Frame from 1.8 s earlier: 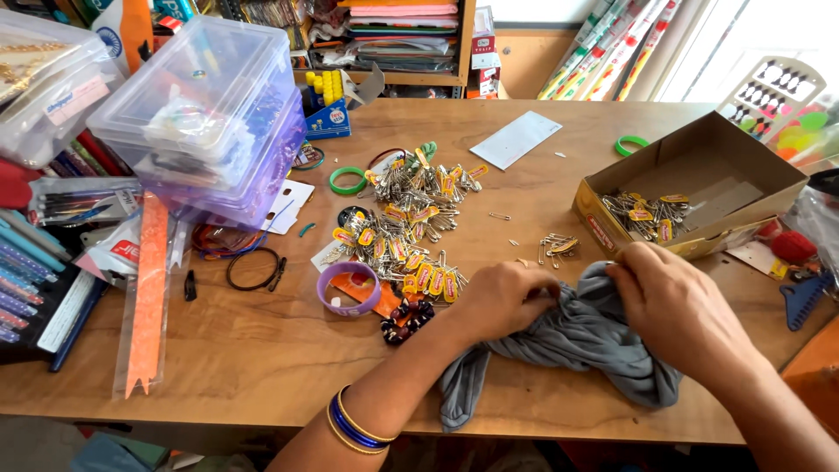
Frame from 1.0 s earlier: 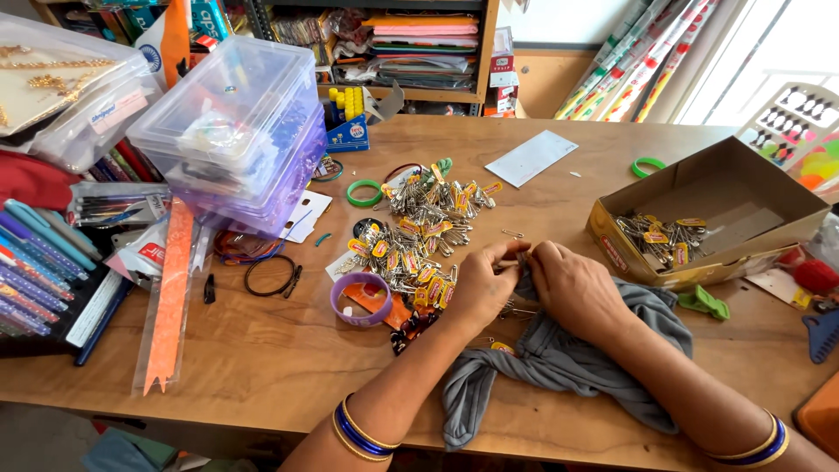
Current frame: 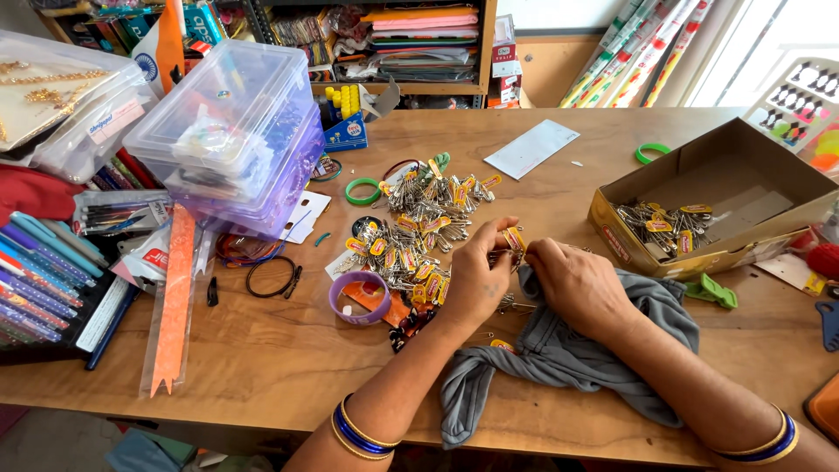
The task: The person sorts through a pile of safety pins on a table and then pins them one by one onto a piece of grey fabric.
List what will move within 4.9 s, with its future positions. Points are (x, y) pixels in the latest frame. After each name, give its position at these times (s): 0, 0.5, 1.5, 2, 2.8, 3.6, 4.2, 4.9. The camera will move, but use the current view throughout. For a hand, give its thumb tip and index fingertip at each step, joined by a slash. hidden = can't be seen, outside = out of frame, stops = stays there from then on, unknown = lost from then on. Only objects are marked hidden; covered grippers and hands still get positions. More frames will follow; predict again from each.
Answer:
bunch of safety pins with yellow tag: (513, 245) (524, 253) (511, 246) (521, 267) hidden hidden hidden hidden
left hand: (509, 252)/(514, 219) (519, 259)/(529, 223) (525, 259)/(519, 234) (521, 263)/(517, 254) (520, 268)/(520, 253) (525, 273)/(523, 260) (526, 269)/(525, 258) (530, 274)/(533, 262)

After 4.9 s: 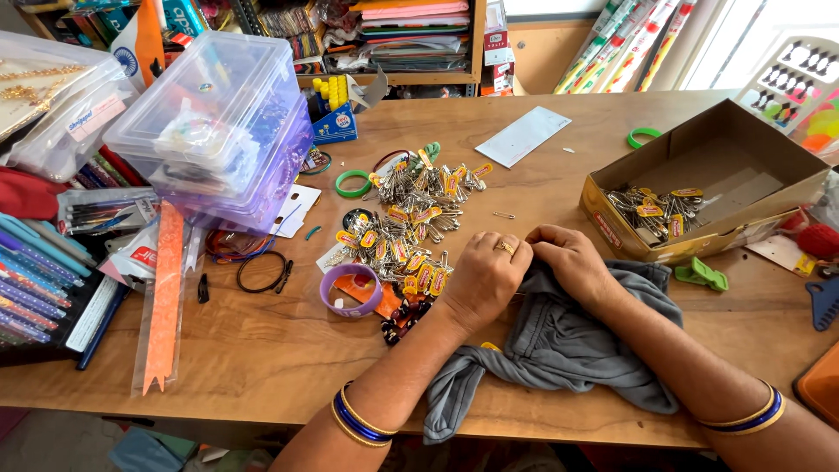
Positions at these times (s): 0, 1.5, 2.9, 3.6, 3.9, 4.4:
grey fabric garment: (566, 345) (565, 349) (564, 351) (561, 351) (560, 350) (549, 348)
bunch of safety pins with yellow tag: hidden (525, 246) (516, 248) (479, 235) hidden hidden
left hand: (517, 262)/(520, 250) (511, 255)/(513, 247) (504, 254)/(506, 251) (497, 234)/(488, 231) (507, 254)/(500, 250) (497, 281)/(505, 260)
right hand: (534, 248)/(525, 250) (539, 240)/(536, 237) (528, 241)/(529, 236) (512, 267)/(520, 256) stops

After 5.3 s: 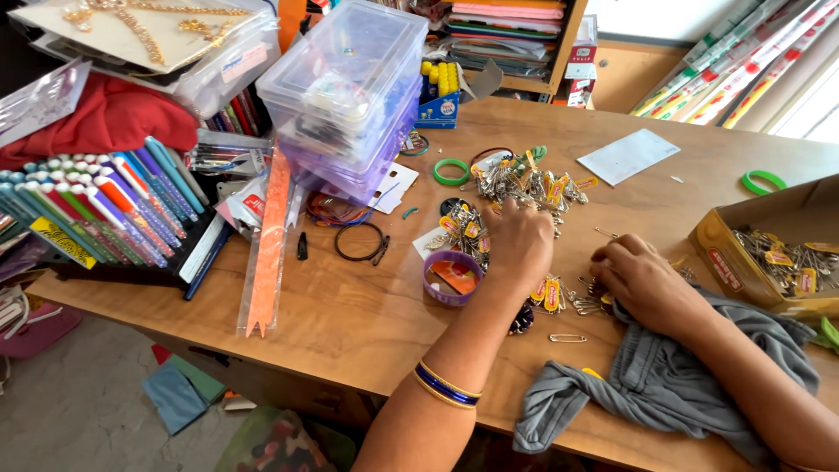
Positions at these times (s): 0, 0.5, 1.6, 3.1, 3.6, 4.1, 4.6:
grey fabric garment: (669, 378) (673, 370) (696, 375) (676, 378) (692, 377) (691, 373) (685, 374)
bunch of safety pins with yellow tag: hidden hidden (614, 251) (625, 261) (599, 243) (611, 250) (608, 259)
left hand: (541, 228)/(541, 235) (514, 186)/(521, 173) (621, 256)/(625, 247) (622, 253)/(626, 250) (592, 232)/(595, 232) (596, 242)/(607, 237) (602, 244)/(600, 244)
right hand: (599, 269)/(596, 259) (651, 319)/(640, 283) (645, 261)/(644, 237) (680, 229)/(652, 246) (718, 221)/(715, 213) (690, 223)/(668, 234) (633, 266)/(625, 247)

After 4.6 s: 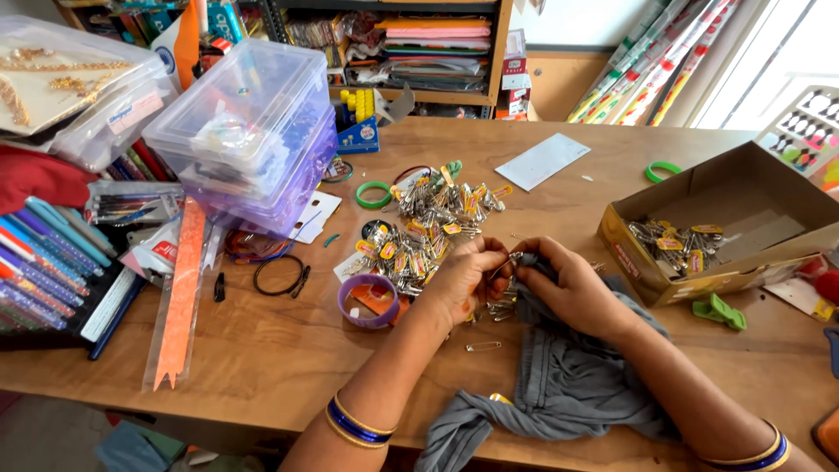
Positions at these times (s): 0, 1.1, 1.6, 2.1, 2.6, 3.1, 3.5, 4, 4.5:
bunch of safety pins with yellow tag: (506, 266) (521, 260) (539, 271) (525, 247) (531, 252) (533, 247) (533, 247) (525, 248) (530, 255)
left hand: (502, 252)/(501, 252) (525, 262)/(530, 255) (530, 265)/(536, 270) (512, 244)/(513, 242) (528, 258)/(523, 249) (532, 262)/(526, 260) (529, 255)/(535, 258) (523, 257)/(529, 258) (531, 260)/(538, 263)
right hand: (523, 272)/(517, 254) (532, 255)/(527, 254) (554, 233)/(545, 249) (573, 228)/(584, 219) (543, 245)/(538, 240) (549, 250)/(542, 242) (554, 237)/(549, 239) (533, 253)/(541, 239) (574, 217)/(567, 231)

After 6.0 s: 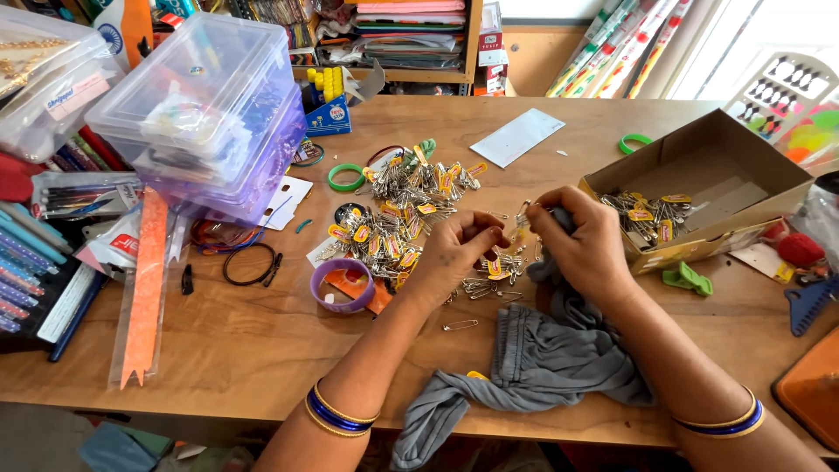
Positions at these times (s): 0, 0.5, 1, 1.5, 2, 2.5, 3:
grey fabric garment: (561, 351) (568, 352) (564, 358) (564, 363) (569, 368) (573, 367) (565, 365)
bunch of safety pins with yellow tag: (520, 226) (600, 186) (734, 163) hidden hidden hidden hidden
left hand: (495, 232)/(501, 230) (476, 223)/(478, 223) (459, 214)/(462, 213) (442, 213)/(445, 210) (448, 240)/(437, 224) (434, 240)/(431, 232) (468, 256)/(465, 245)
right hand: (530, 213)/(537, 211) (618, 177)/(632, 177) (752, 162)/(751, 153) (560, 324)/(554, 273) (564, 346)/(578, 292) (584, 339)/(578, 294) (503, 273)/(488, 259)

